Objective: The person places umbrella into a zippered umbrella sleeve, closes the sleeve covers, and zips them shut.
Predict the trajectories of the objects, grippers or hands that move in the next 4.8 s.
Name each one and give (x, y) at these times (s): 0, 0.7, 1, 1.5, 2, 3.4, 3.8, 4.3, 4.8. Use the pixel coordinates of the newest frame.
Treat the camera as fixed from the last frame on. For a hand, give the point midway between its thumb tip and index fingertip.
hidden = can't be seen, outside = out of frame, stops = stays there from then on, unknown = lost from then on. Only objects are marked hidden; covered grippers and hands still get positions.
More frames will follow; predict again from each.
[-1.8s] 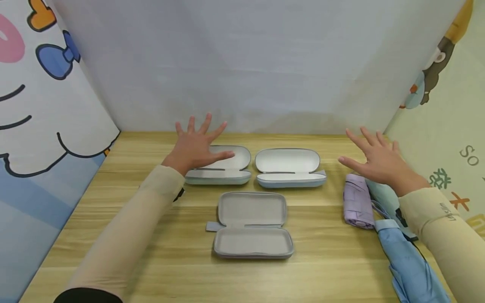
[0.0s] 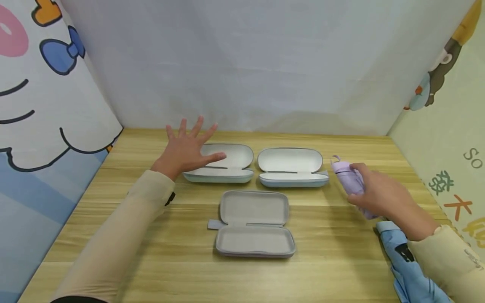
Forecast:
folded purple umbrella: (356, 189) (301, 218) (284, 227) (256, 237) (244, 242) (241, 240) (267, 234) stops
purple zippered case: (255, 225) (255, 225) (255, 225) (255, 225) (248, 228) (240, 224) (267, 218) stops
right hand: (340, 180) (295, 216) (279, 224) (254, 229) (244, 235) (264, 237) (285, 234) (287, 204) (284, 205)

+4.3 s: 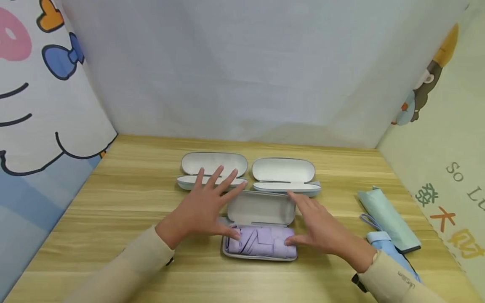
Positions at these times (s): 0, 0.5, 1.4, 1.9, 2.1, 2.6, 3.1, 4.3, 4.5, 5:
purple zippered case: (260, 227) (258, 227) (259, 240) (261, 238) (259, 234) (253, 215) (256, 192) (251, 176) (249, 174) (247, 173)
left hand: (240, 205) (236, 219) (244, 242) (247, 237) (248, 232) (247, 206) (248, 190) (243, 173) (244, 169) (249, 170)
right hand: (280, 212) (277, 213) (277, 245) (272, 240) (270, 234) (275, 212) (277, 189) (282, 187) (280, 187) (272, 186)

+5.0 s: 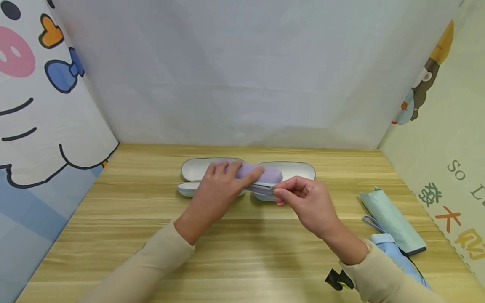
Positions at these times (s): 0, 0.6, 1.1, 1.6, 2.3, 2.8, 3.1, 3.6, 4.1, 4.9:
purple zippered case: (246, 178) (246, 179) (252, 178) (261, 180) (258, 177) (258, 177) (259, 175) (258, 174) (258, 176) (254, 173)
left hand: (247, 174) (241, 175) (244, 178) (241, 185) (242, 185) (243, 186) (244, 183) (249, 179) (246, 177) (244, 171)
right hand: (270, 190) (266, 188) (274, 178) (278, 174) (284, 174) (285, 175) (288, 172) (274, 183) (272, 187) (274, 183)

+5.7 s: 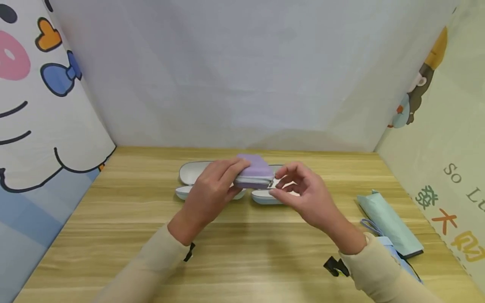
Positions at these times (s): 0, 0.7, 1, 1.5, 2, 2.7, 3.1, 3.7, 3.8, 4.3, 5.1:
purple zippered case: (252, 172) (260, 176) (259, 181) (262, 182) (261, 182) (245, 177) (244, 175) (236, 171) (236, 171) (234, 171) (254, 198)
left hand: (244, 174) (247, 177) (242, 177) (243, 179) (244, 186) (242, 184) (243, 183) (242, 181) (242, 180) (244, 181) (250, 200)
right hand: (267, 184) (264, 174) (264, 180) (265, 180) (266, 178) (277, 174) (279, 173) (276, 178) (275, 178) (267, 181) (270, 195)

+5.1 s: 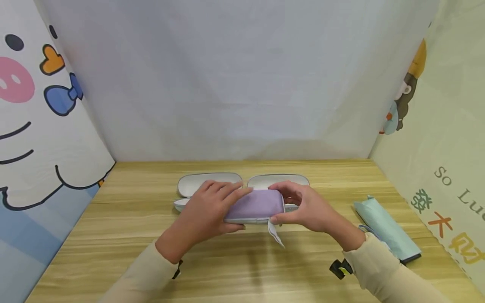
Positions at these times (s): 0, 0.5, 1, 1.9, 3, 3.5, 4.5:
purple zippered case: (249, 206) (254, 240) (255, 245) stops
folded blue umbrella: (393, 265) (393, 265) (393, 265) (390, 273) (315, 180) (293, 177) (277, 202)
light blue zippered case: (280, 189) (280, 189) (280, 189) (280, 189) (280, 189) (280, 189) (274, 197)
left hand: (245, 208) (250, 241) (254, 244) (228, 205) (213, 197) (216, 198) (219, 198)
right hand: (266, 202) (269, 235) (277, 235) (369, 268) (297, 184) (278, 186) (265, 199)

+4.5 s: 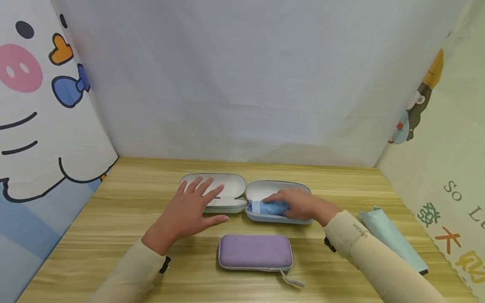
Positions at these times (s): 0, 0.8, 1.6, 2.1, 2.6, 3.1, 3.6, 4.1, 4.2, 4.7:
folded blue umbrella: (281, 207) (282, 206) (282, 206) (285, 210) (290, 196) (280, 183) hidden hidden hidden hidden
light blue zippered case: (280, 203) (280, 203) (282, 205) (281, 208) (283, 189) (270, 173) (261, 172) (260, 173) stops
left hand: (223, 199) (227, 197) (261, 199) (265, 204) (272, 188) (269, 173) (262, 172) (260, 171) stops
right hand: (269, 203) (282, 195) (288, 204) (289, 205) (292, 191) (288, 170) (277, 174) (281, 174) (282, 175) (277, 172)

